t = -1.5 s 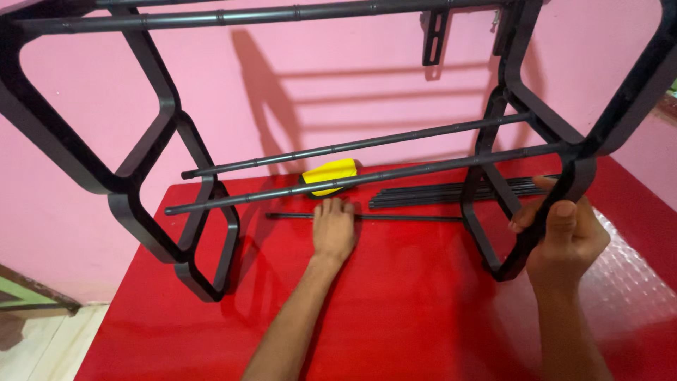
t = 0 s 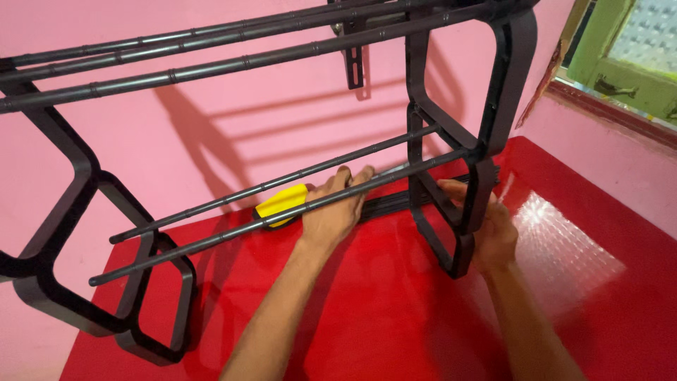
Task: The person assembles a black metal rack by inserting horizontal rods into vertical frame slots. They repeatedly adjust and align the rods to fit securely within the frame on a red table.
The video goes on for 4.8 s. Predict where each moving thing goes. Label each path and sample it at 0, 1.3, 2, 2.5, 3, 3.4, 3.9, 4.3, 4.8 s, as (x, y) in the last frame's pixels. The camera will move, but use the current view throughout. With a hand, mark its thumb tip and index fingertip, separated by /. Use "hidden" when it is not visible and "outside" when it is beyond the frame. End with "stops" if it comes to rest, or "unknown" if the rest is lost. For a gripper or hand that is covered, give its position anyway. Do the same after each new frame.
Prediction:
black metal rack: (291, 180) (290, 170) (282, 172) (282, 168) (286, 171) (278, 172) (267, 176) (273, 179) (273, 179)
black rod: (338, 192) (287, 156) (278, 151) (280, 149) (274, 148) (271, 154) stops
left hand: (366, 185)/(367, 168) (382, 131)/(360, 128) (386, 125)/(361, 127) (383, 124)/(366, 116) (361, 136)/(363, 99) (351, 201)/(360, 166) (341, 235)/(336, 209) (342, 237)/(338, 226) (368, 229)/(354, 199)
right hand: (496, 196)/(453, 182) (434, 124)/(429, 99) (434, 120)/(426, 100) (428, 128)/(430, 99) (440, 129)/(427, 101) (439, 138)/(433, 100) (442, 133)/(434, 98) (471, 149)/(476, 112) (507, 193)/(517, 165)

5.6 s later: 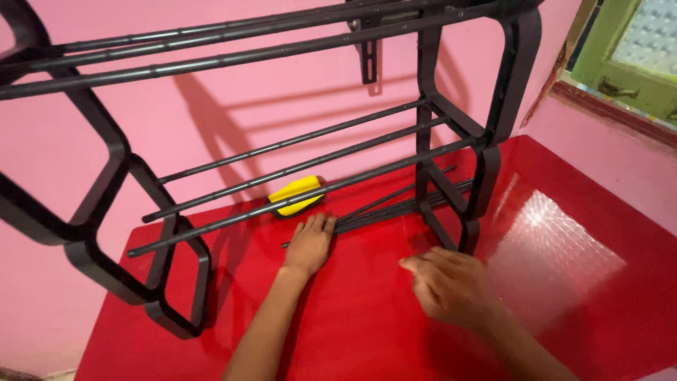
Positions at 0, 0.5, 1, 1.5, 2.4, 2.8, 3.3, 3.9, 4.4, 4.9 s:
bundle of black rods: (381, 214) (334, 236) (324, 242) (321, 244) (324, 240) (323, 239) (319, 243) (319, 243) (335, 232) (335, 232)
black rod: hidden hidden hidden hidden hidden hidden (315, 248) (317, 246) (315, 214) (318, 193)
black rod: (386, 198) (345, 220) (336, 219) (333, 212) stops
left hand: (329, 235)/(332, 216) (276, 256)/(277, 238) (269, 262)/(274, 239) (276, 262)/(278, 251) (276, 263)/(282, 247) (281, 258)/(285, 244) (296, 259)/(292, 246) (331, 255)/(338, 236) (330, 216)/(328, 201) (354, 190)/(343, 177)
right hand: (419, 273)/(409, 262) (383, 263)/(371, 246) (388, 250)/(377, 233) (389, 249)/(376, 231) (402, 247)/(386, 226) (394, 233)/(390, 224) (384, 249)/(366, 234) (381, 244)/(366, 230) (542, 190)/(527, 193) (495, 150)/(483, 149)

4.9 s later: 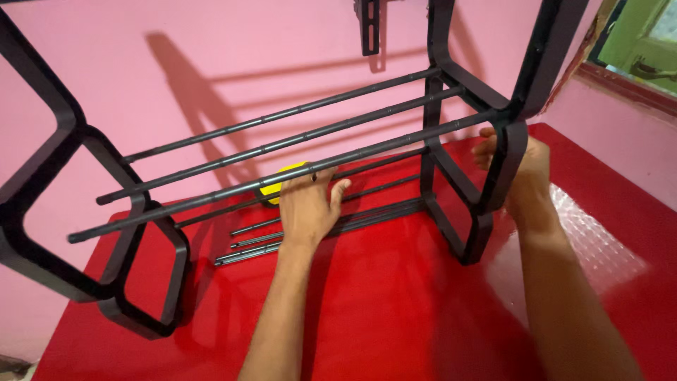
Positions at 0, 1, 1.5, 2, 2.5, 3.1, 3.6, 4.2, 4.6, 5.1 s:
black metal rack: (288, 138) (285, 145) (284, 145) (275, 143) (279, 145) (284, 145) (285, 144) (283, 144) stops
black rod: hidden hidden hidden hidden hidden hidden (316, 243) (330, 230) (328, 229) (327, 226)
left hand: (344, 183)/(332, 168) (349, 180)/(331, 176) (350, 179)/(331, 172) (355, 178)/(338, 170) (356, 181)/(341, 172) (387, 225)/(394, 209) (361, 226)/(364, 219) (386, 220)/(388, 200) (391, 209)/(383, 191) (389, 205)/(382, 195)
right hand: (502, 136)/(488, 135) (450, 154)/(431, 150) (456, 153)/(443, 144) (458, 154)/(437, 141) (455, 156)/(443, 144) (457, 157)/(443, 148) (460, 157)/(443, 151) (454, 153)/(441, 151) (456, 156)/(434, 150) (457, 156)/(436, 148)

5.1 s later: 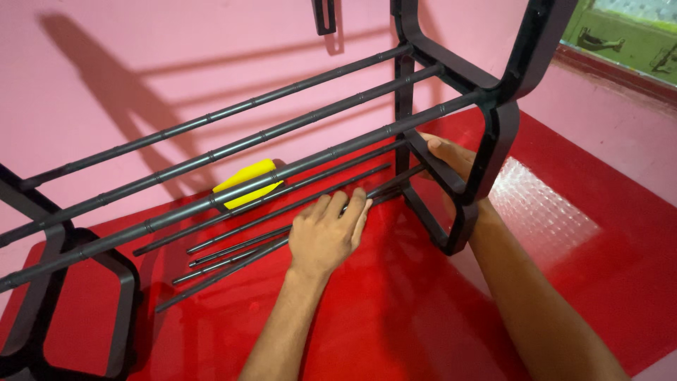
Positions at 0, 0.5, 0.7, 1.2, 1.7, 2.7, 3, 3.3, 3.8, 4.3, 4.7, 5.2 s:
black metal rack: (235, 146) (231, 155) (231, 155) (235, 156) (230, 148) (224, 139) (217, 136) (221, 127) (224, 133) (226, 134) (228, 136) (220, 136)
black rod: (301, 233) (295, 232) (292, 232) (288, 230) (287, 225) (281, 228) (269, 224) (267, 221) (277, 238) stops
black rod: hidden hidden hidden hidden hidden (285, 245) (285, 245) (285, 245) (285, 245) (288, 235) (284, 261) (291, 256)
left hand: (367, 203)/(358, 192) (370, 204)/(362, 189) (370, 204)/(363, 188) (377, 198)/(367, 187) (375, 193)/(366, 184) (350, 194)/(354, 176) (343, 192)/(348, 175) (343, 187)/(349, 178) (350, 216)/(358, 193) (352, 235)/(339, 214) (344, 234)/(340, 227) (372, 227)/(348, 229)
right hand: (435, 143)/(411, 136) (437, 144)/(413, 138) (433, 143)/(406, 139) (432, 141)/(415, 135) (433, 142)/(414, 134) (454, 187)/(427, 157) (422, 194)/(424, 159) (425, 194)/(423, 158) (430, 195)/(429, 161) (434, 195)/(432, 165) (433, 195)/(434, 164) (431, 201)/(430, 168)

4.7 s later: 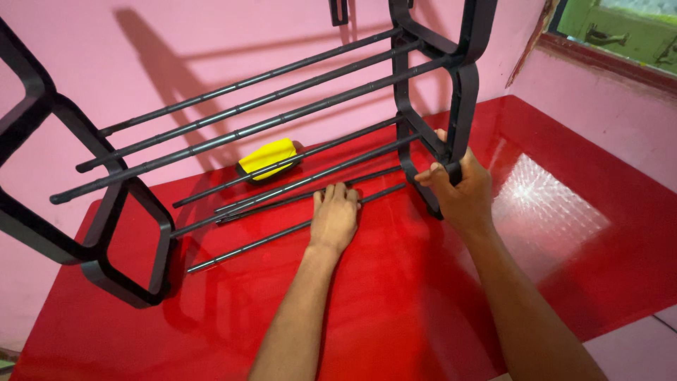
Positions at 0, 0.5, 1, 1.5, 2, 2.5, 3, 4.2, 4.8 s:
black metal rack: (259, 102) (253, 102) (251, 104) (248, 104) (249, 106) (245, 105) (252, 104) stops
bundle of black rods: (310, 195) (310, 195) (310, 195) (310, 195) (310, 195) (310, 195) (310, 195) (300, 214) (297, 223)
black rod: (301, 226) (307, 216) (311, 206) (306, 207) (305, 205) (299, 207) (303, 207) stops
left hand: (357, 204)/(354, 199) (381, 193)/(359, 194) (384, 184)/(354, 190) (388, 178)/(358, 186) (396, 178)/(364, 184) (398, 177)/(367, 184) (399, 178)/(371, 174) (335, 194)/(316, 189) (323, 197)/(300, 174)

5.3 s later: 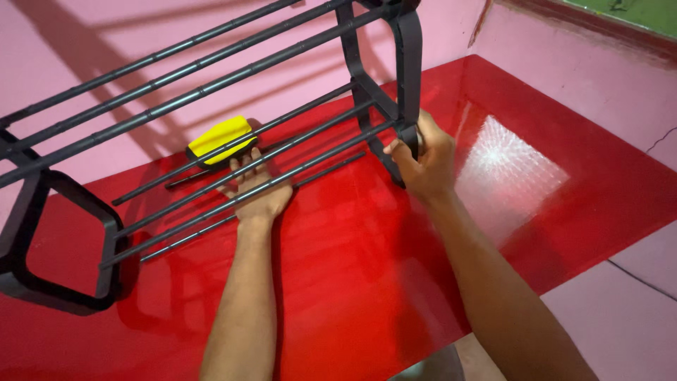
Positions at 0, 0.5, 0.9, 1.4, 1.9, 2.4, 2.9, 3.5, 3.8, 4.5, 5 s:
black metal rack: (190, 76) (188, 74) (181, 82) (185, 81) (189, 78) (188, 79) (180, 81) stops
black rod: (259, 156) (261, 151) (256, 153) (258, 176) (275, 172) (278, 192) (281, 207) (279, 215) (270, 224) (273, 230) (270, 229)
left hand: (288, 169)/(254, 148) (280, 168)/(264, 144) (280, 161)/(271, 136) (289, 175)/(289, 163) (307, 161)/(305, 142) (332, 182)/(326, 177) (355, 192)/(341, 189) (354, 196)/(342, 194) (352, 196)/(341, 195) (353, 199)/(340, 199) (353, 201)/(343, 198)
right hand: (396, 139)/(396, 115) (400, 138)/(402, 104) (403, 144)/(402, 106) (413, 133)/(405, 104) (423, 123)/(408, 100) (420, 123)/(407, 103) (441, 116)/(411, 99) (423, 120)/(388, 132) (422, 124)/(399, 137) (419, 127)/(396, 137) (410, 132)/(388, 138)

